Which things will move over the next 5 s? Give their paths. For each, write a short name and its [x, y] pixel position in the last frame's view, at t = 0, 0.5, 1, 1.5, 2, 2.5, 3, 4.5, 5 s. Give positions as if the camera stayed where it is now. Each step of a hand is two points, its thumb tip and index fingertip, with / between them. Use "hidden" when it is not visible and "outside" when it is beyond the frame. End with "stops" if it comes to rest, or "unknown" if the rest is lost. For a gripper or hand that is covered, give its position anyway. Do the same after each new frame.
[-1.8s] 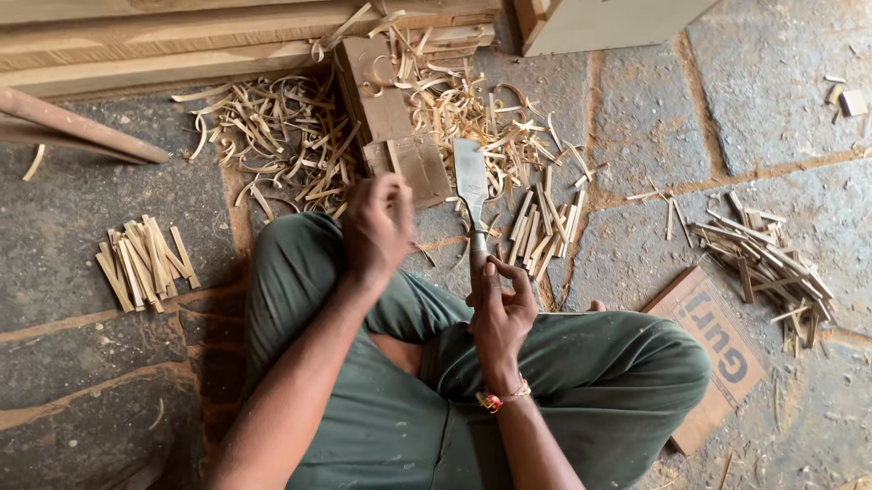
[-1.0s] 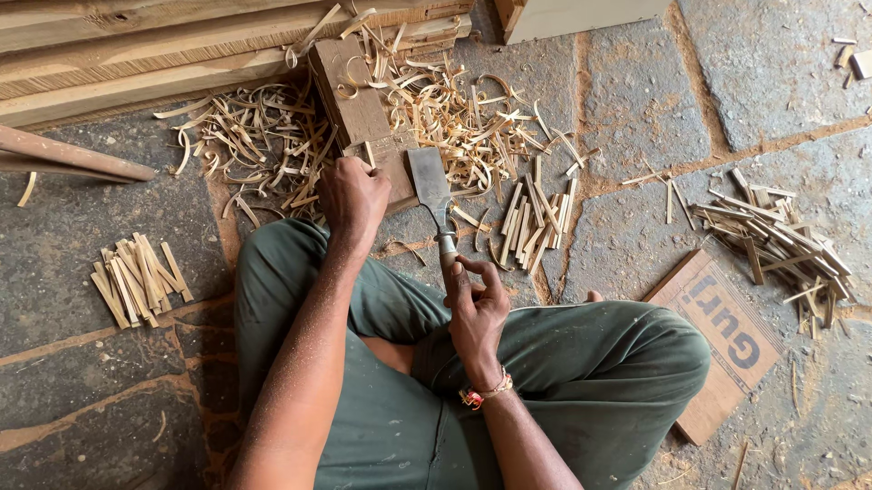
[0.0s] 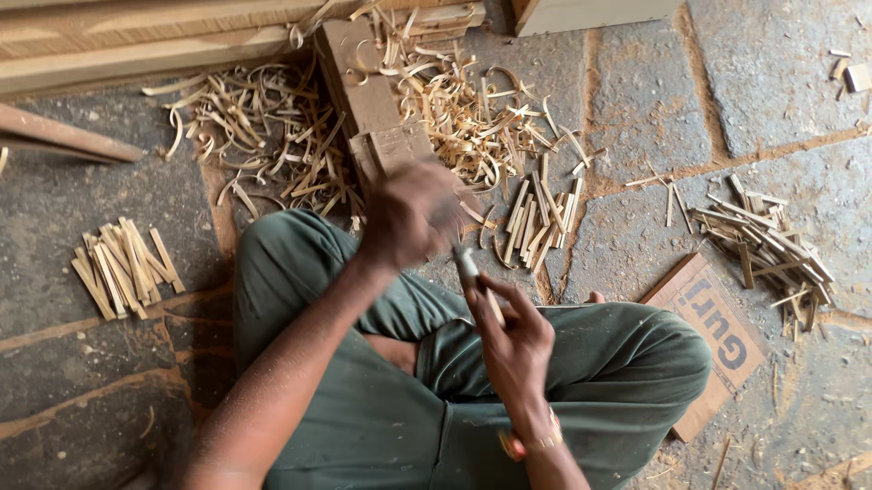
wide-bladed chisel with wooden handle: [456, 245] [439, 262] [439, 262] [441, 264] [440, 266] [435, 263] [429, 263] [404, 199] [443, 190]
thin wooden stick: [377, 155] [377, 155] [377, 155] [377, 155] [373, 144] [360, 132] [360, 132] hidden [393, 121]
left hand: [466, 205]/[455, 190] [489, 244]/[457, 240] [491, 240]/[463, 239] [450, 177]/[440, 182] [376, 148]/[372, 146] [450, 222]/[452, 229] [490, 278]/[456, 276] [429, 159]/[427, 129] [385, 139]/[377, 149]
right hand: [477, 296]/[483, 274] [467, 325]/[470, 301] [466, 324]/[470, 304] [466, 321]/[471, 303] [465, 326]/[470, 307] [461, 322]/[463, 300] [458, 321]/[460, 309] [419, 229]/[420, 226] [456, 233]/[458, 226]

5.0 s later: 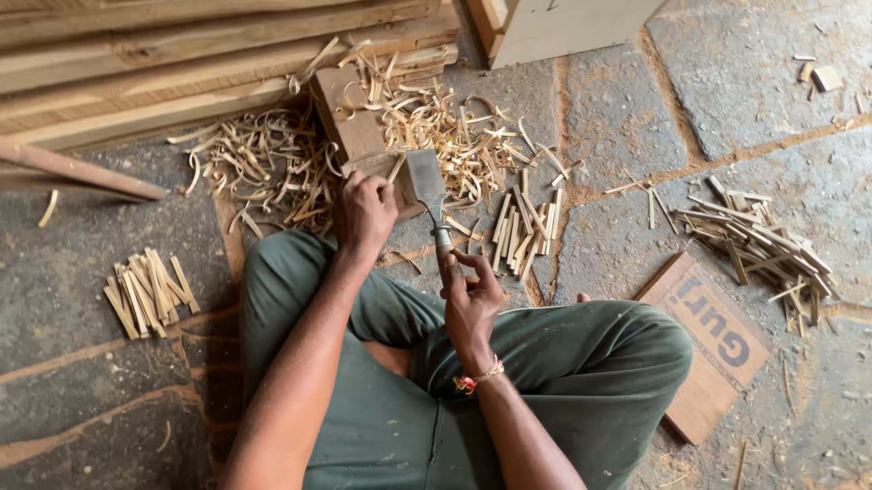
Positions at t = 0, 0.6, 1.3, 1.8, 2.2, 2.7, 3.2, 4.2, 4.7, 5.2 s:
wide-bladed chisel with wooden handle: [439, 225] [396, 234] [392, 238] [389, 238] [366, 237] [350, 249] [397, 232] stops
thin wooden stick: [394, 171] [383, 227] [275, 276] [329, 289] [341, 298] [351, 293] [363, 283] [374, 240] [347, 218] [176, 252]
left hand: [389, 185]/[383, 194] [382, 242]/[373, 226] [280, 300]/[267, 233] [325, 299]/[324, 278] [339, 304]/[340, 285] [347, 300]/[342, 282] [358, 289]/[351, 277] [373, 245]/[369, 230] [351, 235]/[358, 219] [190, 259]/[184, 253]
right hand: [452, 260]/[454, 254] [408, 270]/[414, 266] [391, 280]/[411, 262] [390, 281]/[409, 263] [372, 267]/[385, 250] [366, 281]/[374, 266] [397, 273]/[414, 260] stops

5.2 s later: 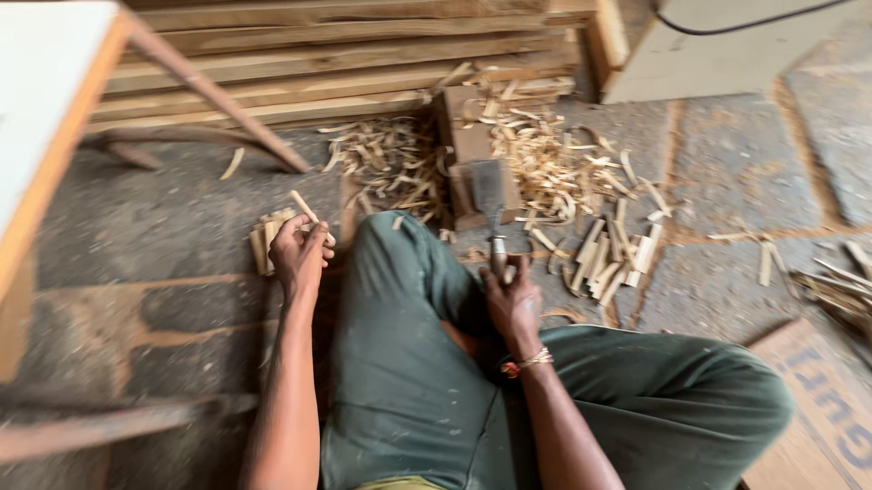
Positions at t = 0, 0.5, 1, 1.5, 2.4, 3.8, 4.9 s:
wide-bladed chisel with wooden handle: [496, 234] [503, 227] [494, 231] [493, 232] [491, 233] [471, 235] [467, 241]
thin wooden stick: [311, 215] [297, 231] hidden hidden hidden hidden hidden
left hand: [322, 219]/[318, 215] [377, 322]/[370, 323] [358, 311]/[350, 313] [358, 301]/[349, 303] [344, 299]/[333, 302] [589, 227]/[577, 231] [407, 182]/[394, 164]
right hand: [484, 270]/[505, 261] [504, 254]/[519, 249] [492, 264]/[513, 259] [490, 264]/[508, 264] [486, 269]/[504, 265] [469, 277]/[484, 276] [462, 273]/[469, 270]

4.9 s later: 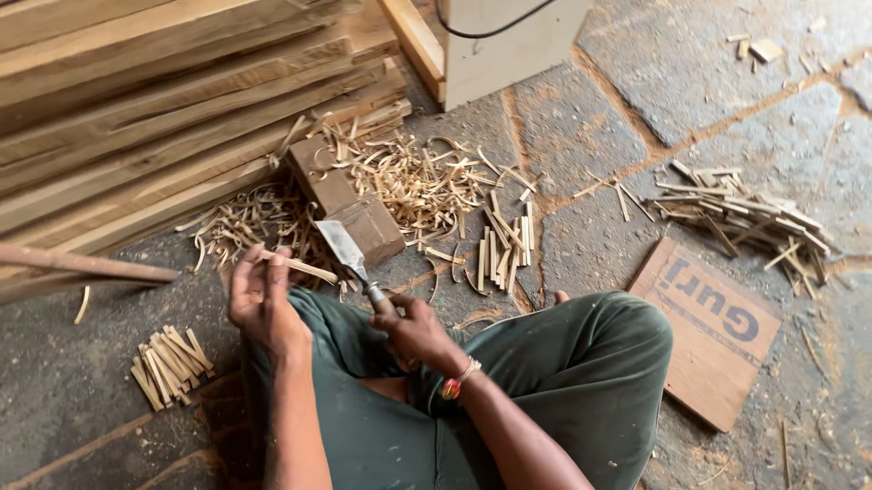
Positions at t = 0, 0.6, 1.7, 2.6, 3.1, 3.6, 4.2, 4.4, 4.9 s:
wide-bladed chisel with wooden handle: [368, 284] [356, 280] [406, 265] [407, 264] [407, 261] [412, 258] stops
thin wooden stick: [298, 265] [247, 253] [327, 248] [356, 228] [355, 225] [362, 226] [364, 225] [362, 221] [358, 218]
left hand: [276, 256]/[256, 242] [250, 269]/[232, 263] [306, 261]/[302, 247] [380, 245]/[365, 264] [377, 246]/[364, 258] [377, 254]/[364, 237] [385, 253]/[368, 227] [384, 249]/[377, 225] [383, 241]/[370, 216]
right hand: [374, 319]/[383, 311] [360, 311]/[368, 311] [401, 300]/[419, 294] [401, 302]/[419, 294] [407, 298]/[424, 282] [419, 297]/[433, 269] stops

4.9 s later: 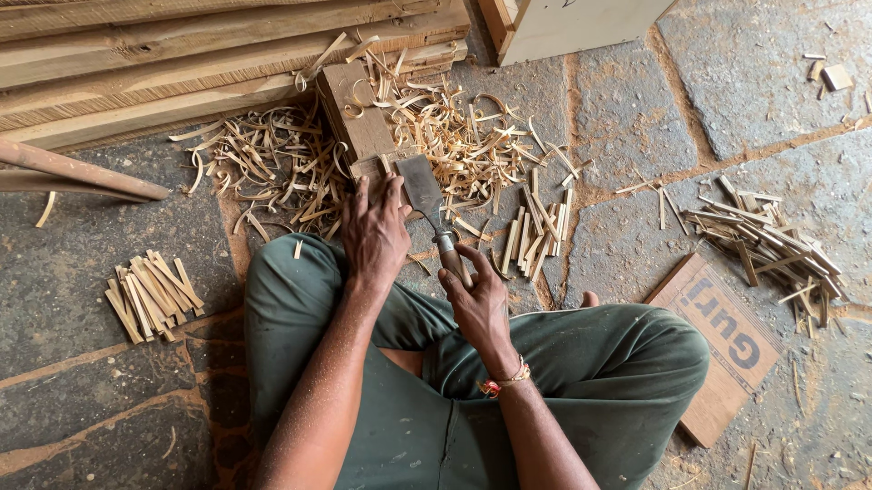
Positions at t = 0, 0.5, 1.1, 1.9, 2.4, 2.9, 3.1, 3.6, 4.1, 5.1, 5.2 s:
wide-bladed chisel with wooden handle: [440, 229] [443, 229] [454, 279] [452, 280] [444, 283] [437, 263] [433, 225] [439, 227] [449, 226] [449, 279] [448, 280]
left hand: [405, 203]/[396, 173] [418, 206]/[397, 163] [500, 303]/[460, 293] [502, 293]/[458, 292] [498, 292]/[455, 290] [482, 261]/[471, 255] [473, 222]/[470, 213] [394, 194]/[392, 199] [392, 192]/[385, 200] [495, 279]/[461, 276] [493, 276]/[460, 275]
right hand: [442, 270]/[459, 245] [446, 267]/[460, 243] [478, 334]/[480, 312] [473, 332]/[474, 315] [462, 336]/[464, 316] [449, 303]/[448, 295] [441, 263]/[440, 257] [455, 262]/[454, 248] [464, 261]/[464, 245] [482, 333]/[479, 313] [480, 330]/[478, 311]

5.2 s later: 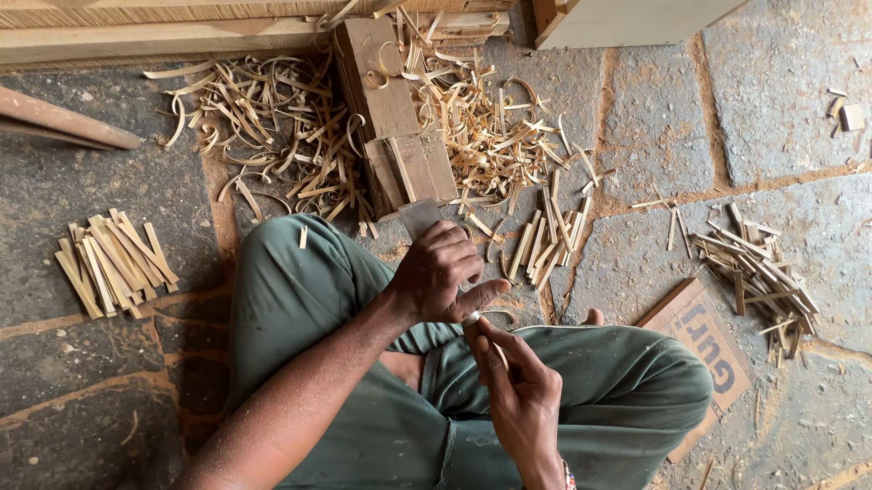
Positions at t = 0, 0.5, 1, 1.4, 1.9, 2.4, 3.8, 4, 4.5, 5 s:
wide-bladed chisel with wooden handle: [454, 286] [453, 283] [439, 240] [435, 222] [467, 228] [460, 231] [454, 289] [452, 288] [449, 289] [429, 225]
left hand: [505, 291]/[467, 282] [492, 294]/[486, 260] [485, 235]/[485, 188] [449, 168]/[447, 154] [407, 170]/[397, 176] [389, 168]/[382, 174] [505, 298]/[458, 290] [504, 296]/[458, 290] [494, 294]/[466, 283] [479, 225]/[472, 185]
right hand: [483, 345]/[481, 322] [475, 346]/[470, 329] [455, 289]/[452, 286] [450, 265]/[449, 251] [478, 270]/[479, 253] [473, 271]/[474, 255] [483, 346]/[480, 328] [481, 346]/[478, 325] [472, 346]/[469, 333] [442, 273]/[441, 274]

